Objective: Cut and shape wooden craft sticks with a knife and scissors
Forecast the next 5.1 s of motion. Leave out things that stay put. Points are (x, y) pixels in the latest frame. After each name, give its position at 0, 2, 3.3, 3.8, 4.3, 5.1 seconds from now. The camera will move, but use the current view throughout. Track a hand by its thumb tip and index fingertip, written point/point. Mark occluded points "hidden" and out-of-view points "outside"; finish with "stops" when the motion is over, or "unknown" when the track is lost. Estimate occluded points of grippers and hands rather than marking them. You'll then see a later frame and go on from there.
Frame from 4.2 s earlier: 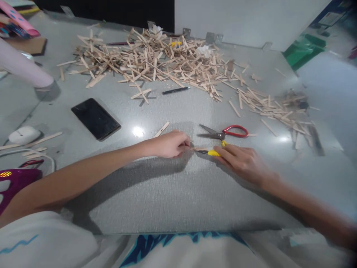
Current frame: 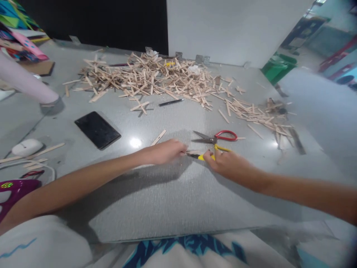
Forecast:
yellow and black utility knife: (206, 159) (204, 160) (206, 156) (221, 144) (215, 150) (210, 155)
wooden craft stick: (187, 152) (184, 143) (186, 142) (204, 128) (197, 139) (184, 154)
left hand: (181, 155)/(178, 160) (193, 149)/(187, 133) (192, 151)/(188, 135) (182, 119)/(187, 116) (182, 120)/(179, 108) (176, 124)/(193, 114)
right hand: (218, 156)/(209, 155) (205, 165)/(201, 165) (206, 163)/(205, 165) (222, 149)/(217, 145) (215, 155)/(212, 154) (210, 132)/(191, 123)

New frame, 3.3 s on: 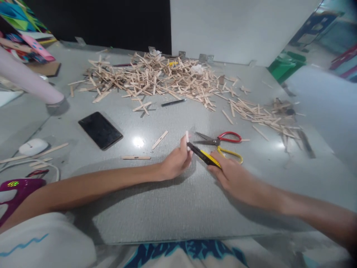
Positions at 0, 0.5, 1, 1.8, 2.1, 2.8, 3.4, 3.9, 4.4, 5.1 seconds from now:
yellow and black utility knife: (209, 159) (224, 146) (218, 152) (213, 157) (213, 157) (213, 157) (230, 141) (233, 163) (232, 173) (243, 192)
wooden craft stick: (188, 143) (207, 129) (199, 140) (186, 156) (186, 156) (186, 156) (200, 111) (191, 127) (192, 157) (193, 178)
left hand: (194, 152)/(190, 136) (184, 119)/(190, 116) (184, 121)/(182, 108) (179, 125)/(196, 114) (184, 131)/(200, 123) (163, 125)/(174, 123) (190, 122)/(185, 101) (202, 135)/(203, 112) (205, 162)/(205, 136) (207, 188)/(192, 167)
right hand: (209, 165)/(208, 168) (225, 151)/(220, 147) (218, 157)/(214, 156) (213, 134)/(193, 123) (186, 120)/(178, 105) unknown

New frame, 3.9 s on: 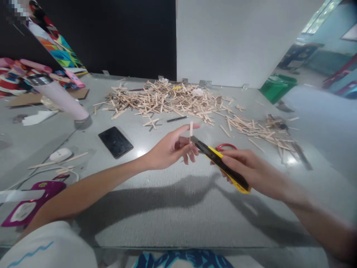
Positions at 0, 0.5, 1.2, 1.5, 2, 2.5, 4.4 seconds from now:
yellow and black utility knife: (222, 165) (223, 173) (229, 187) (230, 187) (231, 180) (228, 183) (245, 146)
wooden craft stick: (191, 138) (192, 161) (193, 179) (194, 180) (197, 173) (194, 175) (200, 117)
left hand: (200, 144)/(201, 127) (202, 166)/(203, 146) (204, 187)/(192, 172) (204, 190)/(193, 174) (206, 181)/(196, 166) (203, 184)/(195, 169) (192, 122)/(186, 140)
right hand: (217, 156)/(222, 174) (211, 175)/(222, 187) (218, 187)/(236, 200) (220, 188)/(234, 201) (223, 181)/(239, 195) (222, 182)/(230, 193) unknown

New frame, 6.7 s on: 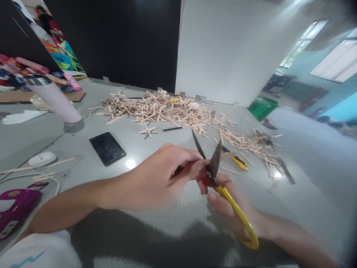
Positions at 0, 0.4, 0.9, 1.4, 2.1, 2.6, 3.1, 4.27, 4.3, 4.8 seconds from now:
left hand: (207, 169)/(206, 185) (208, 170)/(202, 189) (207, 169)/(202, 190) (206, 168)/(200, 188) (214, 158)/(203, 181) (216, 156)/(206, 182) (213, 162)/(207, 185) (207, 167)/(203, 188) stops
right hand: (207, 198)/(193, 181) (201, 189)/(195, 190) (200, 187)/(198, 195) (197, 188)/(199, 195) (210, 195)/(194, 185) (211, 193)/(194, 185) (206, 197)/(198, 183) (198, 186)/(203, 196) (199, 186)/(203, 196) (200, 184)/(203, 195)

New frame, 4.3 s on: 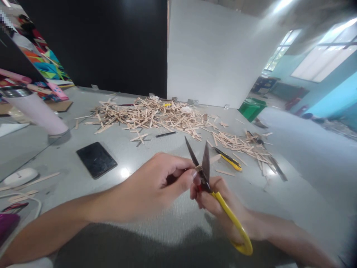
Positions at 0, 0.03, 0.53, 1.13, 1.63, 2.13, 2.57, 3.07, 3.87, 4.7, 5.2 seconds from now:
red and yellow handled scissors: (210, 191) (210, 191) (210, 190) (207, 182) (209, 177) (207, 182) (207, 183) (207, 183) (209, 180) (209, 181) (207, 177)
wooden craft stick: (200, 167) (200, 167) (200, 167) (198, 159) (165, 131) (175, 144) (178, 147) (176, 150) (176, 146) (177, 147) (171, 140)
left hand: (198, 173)/(196, 195) (198, 173)/(195, 194) (198, 172)/(194, 193) (197, 162)/(191, 184) (164, 134)/(166, 147) (175, 148)/(175, 161) (177, 152)/(175, 165) (179, 152)/(182, 157) (179, 148)/(185, 149) (181, 149)/(185, 147) (174, 143)/(180, 144)
right hand: (192, 193)/(198, 202) (192, 192)/(198, 202) (194, 191)/(198, 201) (194, 188)/(193, 195) (200, 185)/(200, 193) (196, 187)/(208, 198) (196, 187)/(212, 197) (197, 185)/(217, 192) (196, 186)/(215, 196) (194, 190)/(216, 195) (199, 184)/(207, 199)

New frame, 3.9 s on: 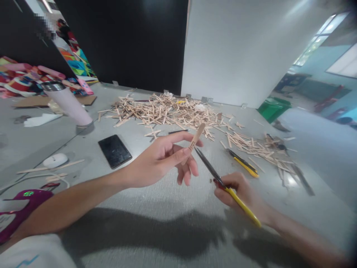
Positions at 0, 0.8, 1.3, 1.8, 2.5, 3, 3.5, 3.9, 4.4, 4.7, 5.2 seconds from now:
red and yellow handled scissors: (223, 185) (223, 185) (221, 181) (221, 186) (222, 188) (223, 188) (224, 187) (222, 190) (225, 175) (226, 179) (227, 184)
wooden craft stick: (192, 146) (192, 147) (187, 139) (189, 143) (192, 150) (193, 152) (194, 150) (196, 156) (190, 144) (194, 151) (193, 148)
left hand: (196, 149)/(201, 150) (197, 149)/(201, 148) (190, 142)/(196, 144) (192, 146)/(195, 146) (196, 153)/(200, 155) (198, 152)/(203, 154) (196, 152)/(202, 152) (195, 158)/(209, 155) (194, 148)/(203, 145) (198, 152)/(208, 148) (197, 150)/(199, 145)
right hand: (209, 189)/(229, 202) (206, 193)/(230, 202) (213, 188)/(220, 204) (208, 190)/(227, 202) (210, 189)/(232, 201) (208, 196)/(232, 203) (208, 199)/(234, 207) (210, 190)/(231, 201) (212, 179)/(234, 190) (213, 185)/(231, 195) (213, 188)/(236, 197)

